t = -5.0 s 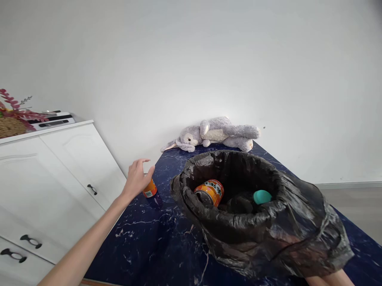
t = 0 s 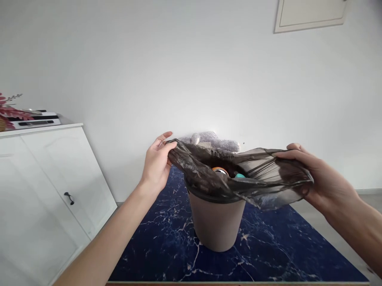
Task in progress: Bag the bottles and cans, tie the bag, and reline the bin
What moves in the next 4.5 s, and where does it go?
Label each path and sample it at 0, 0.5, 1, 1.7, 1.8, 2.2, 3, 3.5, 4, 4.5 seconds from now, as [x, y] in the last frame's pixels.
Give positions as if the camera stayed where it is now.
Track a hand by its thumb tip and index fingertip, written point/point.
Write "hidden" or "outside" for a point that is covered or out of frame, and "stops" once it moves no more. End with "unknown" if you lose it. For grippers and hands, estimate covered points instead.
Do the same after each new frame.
filled black trash bag: [230, 178] [240, 182] [229, 200] [224, 205] [225, 203] [231, 194] [228, 183] [225, 170] [226, 177] [226, 178]
left hand: [178, 143]/[172, 133] [163, 160]/[148, 151] [155, 197]/[141, 184] [182, 199]/[188, 187] [187, 179]/[189, 174] [188, 163]/[179, 172] [191, 162]/[182, 155] [199, 157]/[204, 148] [223, 125]/[215, 131] [211, 125]/[200, 140]

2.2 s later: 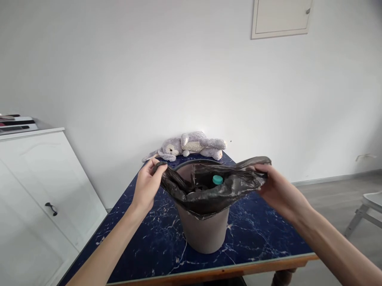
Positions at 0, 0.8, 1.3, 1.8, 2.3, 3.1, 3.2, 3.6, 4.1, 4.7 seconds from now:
filled black trash bag: [209, 189] [205, 179] [203, 168] [198, 173] [199, 175] [204, 165] [203, 164] [200, 167] [197, 173] [199, 178]
left hand: [170, 164]/[162, 173] [172, 162]/[164, 157] [181, 158]/[185, 148] [193, 128]/[190, 133] [183, 128]/[177, 142] [183, 170]/[176, 152] [179, 172]/[175, 159] [157, 167]/[152, 170] [148, 159]/[155, 159] [171, 145]/[170, 155]
right hand: [253, 165]/[253, 166] [259, 133]/[268, 152] [217, 119]/[220, 120] [195, 118]/[190, 140] [198, 135]/[190, 124] [229, 112]/[226, 121] [229, 110]/[227, 120] [231, 106]/[231, 118] [215, 111]/[217, 125] [189, 139]/[187, 149]

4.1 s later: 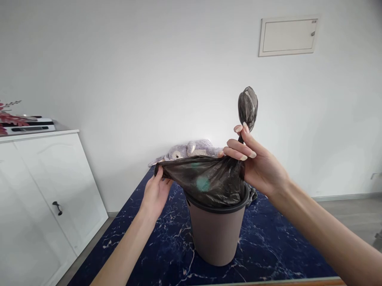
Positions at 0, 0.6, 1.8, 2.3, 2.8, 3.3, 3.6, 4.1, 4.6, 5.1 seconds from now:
filled black trash bag: [214, 180] [216, 185] [218, 187] [223, 187] [221, 187] [218, 189] [216, 191] [211, 189] [215, 190] [211, 192]
left hand: [164, 163]/[169, 164] [189, 152]/[187, 161] [208, 175]/[186, 168] [215, 181]/[216, 178] [206, 175]/[205, 175] [210, 165]/[218, 180] [205, 154]/[208, 179] [197, 161]/[190, 177] [182, 163]/[184, 180] [179, 166]/[188, 174]
right hand: [239, 124]/[238, 136] [208, 147]/[204, 156] [200, 147]/[196, 166] [219, 175]/[210, 177] [236, 173]/[216, 175] [226, 167]/[220, 159] [228, 170]/[208, 160] [238, 189]/[203, 163] [223, 188]/[213, 173] [200, 172]/[209, 185]

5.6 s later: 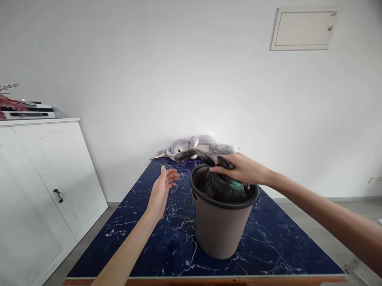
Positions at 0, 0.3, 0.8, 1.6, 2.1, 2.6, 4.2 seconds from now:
filled black trash bag: [222, 182] [228, 169] [265, 177] [330, 189] [297, 219] [283, 218] [287, 225]
folded spare black trash bag: [268, 190] [268, 190] [268, 190] [268, 190] [268, 190] [268, 190] [255, 170]
left hand: [168, 168]/[178, 172] [171, 194]/[172, 203] [172, 202]/[173, 209] [174, 202]/[174, 209] [175, 202]/[174, 209] [175, 203]/[175, 208] [178, 207]/[178, 213]
right hand: [210, 168]/[224, 173] [224, 136]/[232, 145] unknown

